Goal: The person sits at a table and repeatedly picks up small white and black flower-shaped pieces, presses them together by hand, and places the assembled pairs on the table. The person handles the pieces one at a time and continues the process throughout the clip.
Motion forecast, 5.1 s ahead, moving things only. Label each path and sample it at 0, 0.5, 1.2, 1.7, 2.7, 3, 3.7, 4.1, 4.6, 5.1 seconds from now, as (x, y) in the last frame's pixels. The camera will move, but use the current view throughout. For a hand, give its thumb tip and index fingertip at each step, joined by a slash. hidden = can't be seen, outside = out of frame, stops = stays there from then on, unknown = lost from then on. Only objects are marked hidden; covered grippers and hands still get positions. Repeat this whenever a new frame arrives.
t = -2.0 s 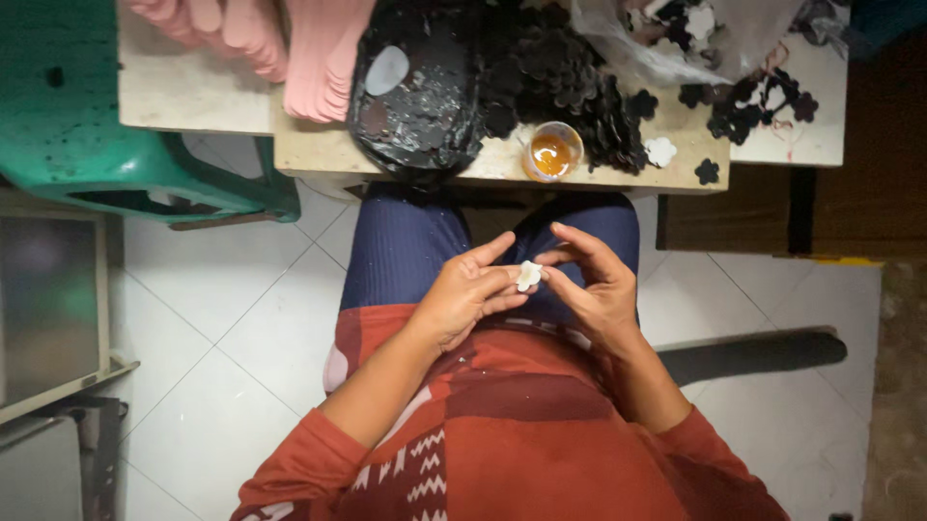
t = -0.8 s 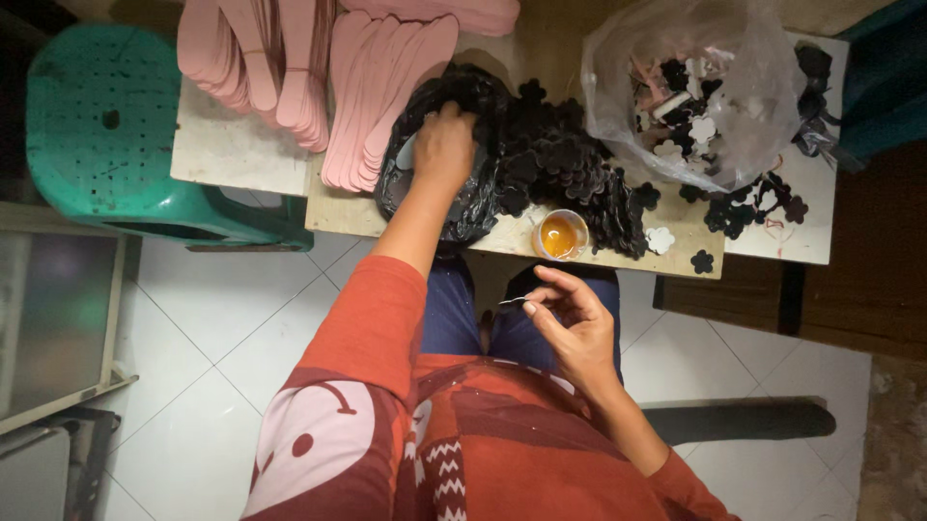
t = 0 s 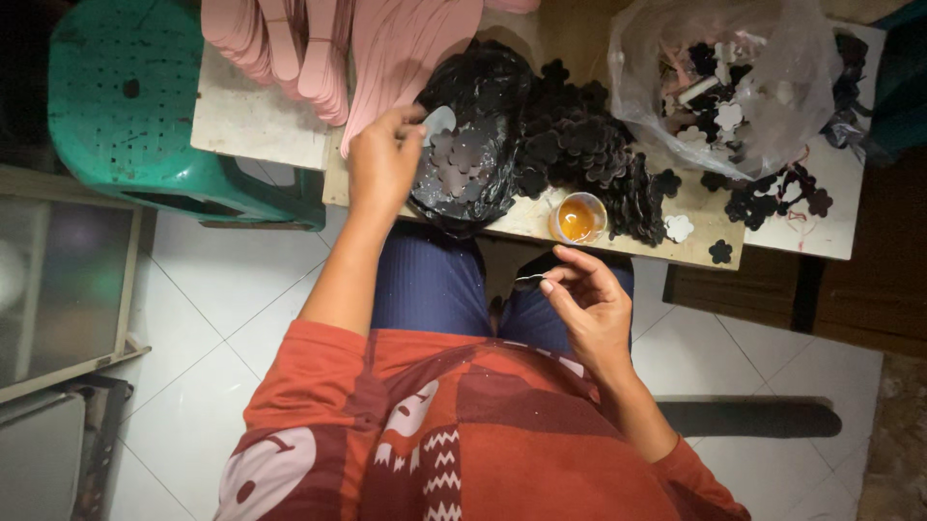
white flower piece: (532, 276) (536, 281) (535, 287) (531, 287) (547, 288) (543, 294) (531, 302) stops
black flower piece: hidden hidden (444, 164) (526, 295) (542, 298) (539, 303) (530, 313) stops
left hand: (419, 128)/(417, 108) (464, 168)/(452, 145) (449, 158)/(439, 156) (508, 309)/(518, 302) (519, 307)/(523, 299) (509, 300)/(524, 286) (510, 291)/(533, 301) (510, 293)/(531, 306) (508, 292)/(529, 304) (519, 303)/(533, 302)
right hand: (546, 288)/(558, 252) (552, 292)/(565, 256) (550, 298)/(563, 263) (549, 297)/(558, 259) (567, 299)/(574, 262) (565, 303)/(570, 265) (553, 312)/(557, 270) (549, 312)/(554, 270) stops

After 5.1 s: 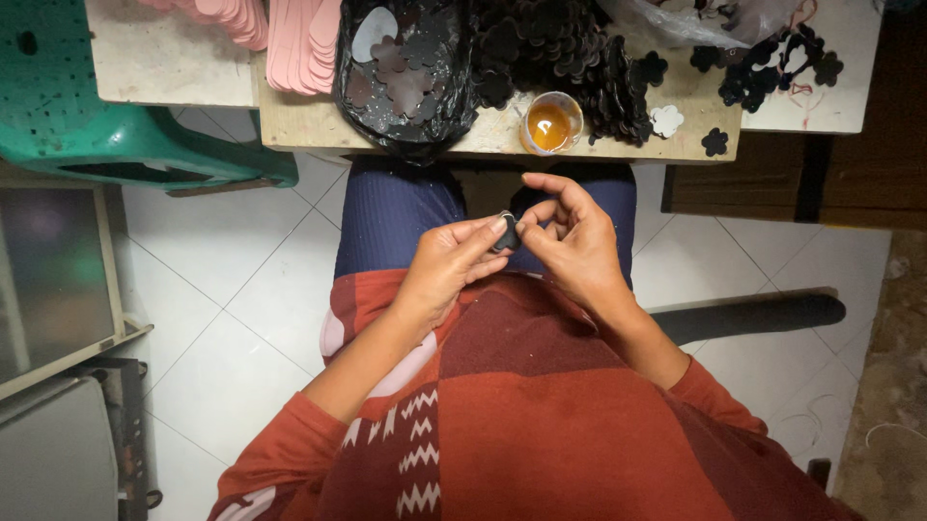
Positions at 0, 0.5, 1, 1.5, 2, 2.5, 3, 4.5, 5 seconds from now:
left hand: (494, 225)/(510, 223) (495, 226)/(507, 215) (501, 229)/(504, 211) (501, 229)/(500, 205) (503, 240)/(497, 201) (499, 240)/(498, 209) (499, 237)/(499, 209) (490, 242)/(489, 212) (493, 246)/(494, 222)
right hand: (522, 225)/(528, 179) (526, 230)/(538, 174) (518, 237)/(529, 180) (520, 233)/(529, 178) (522, 232)/(535, 176) (519, 235)/(526, 185) (527, 239)/(544, 184) (734, 157)/(792, 123) (664, 145)/(732, 96)

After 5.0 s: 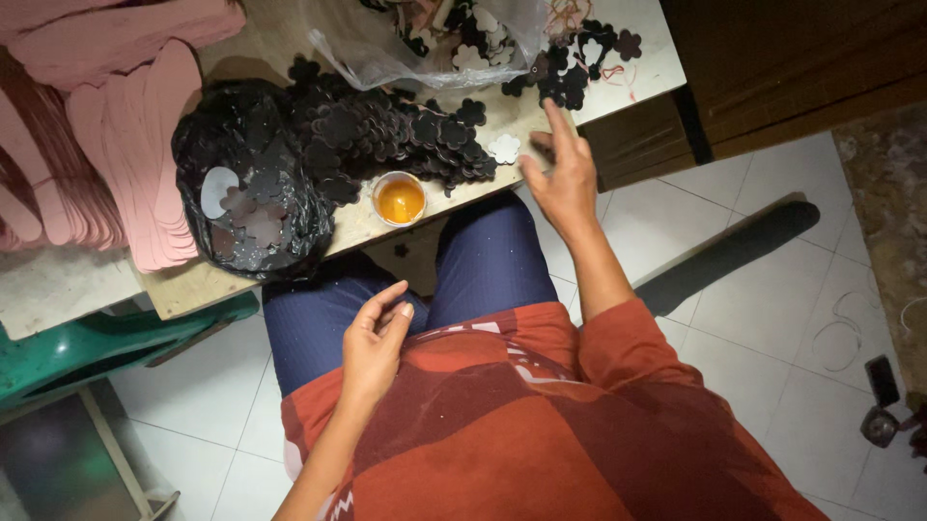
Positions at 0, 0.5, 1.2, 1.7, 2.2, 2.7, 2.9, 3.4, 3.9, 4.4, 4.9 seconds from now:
white flower piece with black back: hidden hidden (520, 158) (431, 273) (410, 285) (391, 296) (389, 295) (383, 285) (383, 282) (382, 276) (391, 280)
left hand: (408, 309)/(404, 286) (410, 310)/(406, 287) (413, 302)/(408, 279) (431, 289)/(417, 257) (424, 308)/(408, 271) (386, 292)/(384, 286) (380, 285)/(386, 274) (375, 286)/(373, 265) (374, 285)/(371, 263) (373, 284)/(364, 254) (377, 292)/(367, 253)
right hand: (522, 160)/(551, 100) (514, 159)/(535, 105) (529, 169)/(550, 133) (453, 282)/(469, 249) (444, 290)/(458, 229) (400, 234)/(407, 200) (393, 230)/(407, 199) (411, 243)/(422, 208) (424, 249)/(427, 216) (437, 271)/(453, 259) (406, 298)/(382, 287)

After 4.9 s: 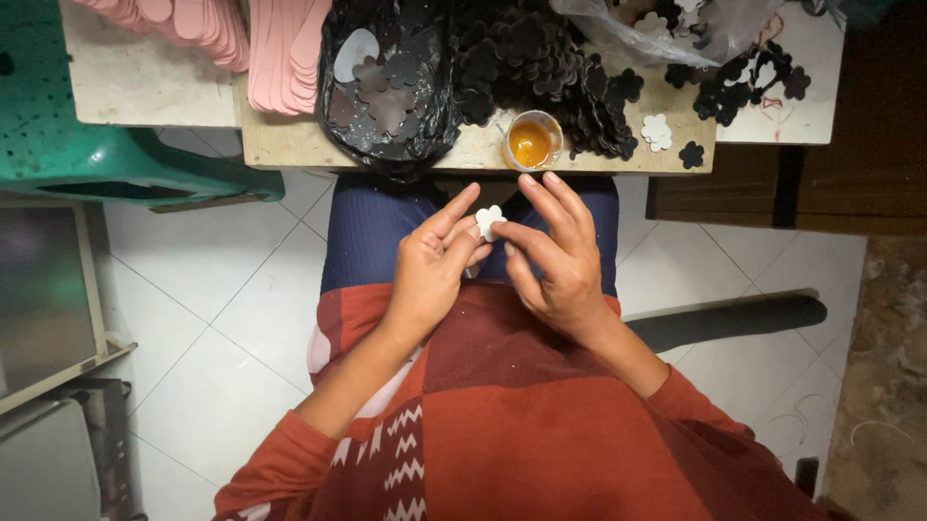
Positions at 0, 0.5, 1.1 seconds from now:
right hand: (512, 245)/(500, 226) (510, 249)/(498, 231) (540, 245)/(536, 208)

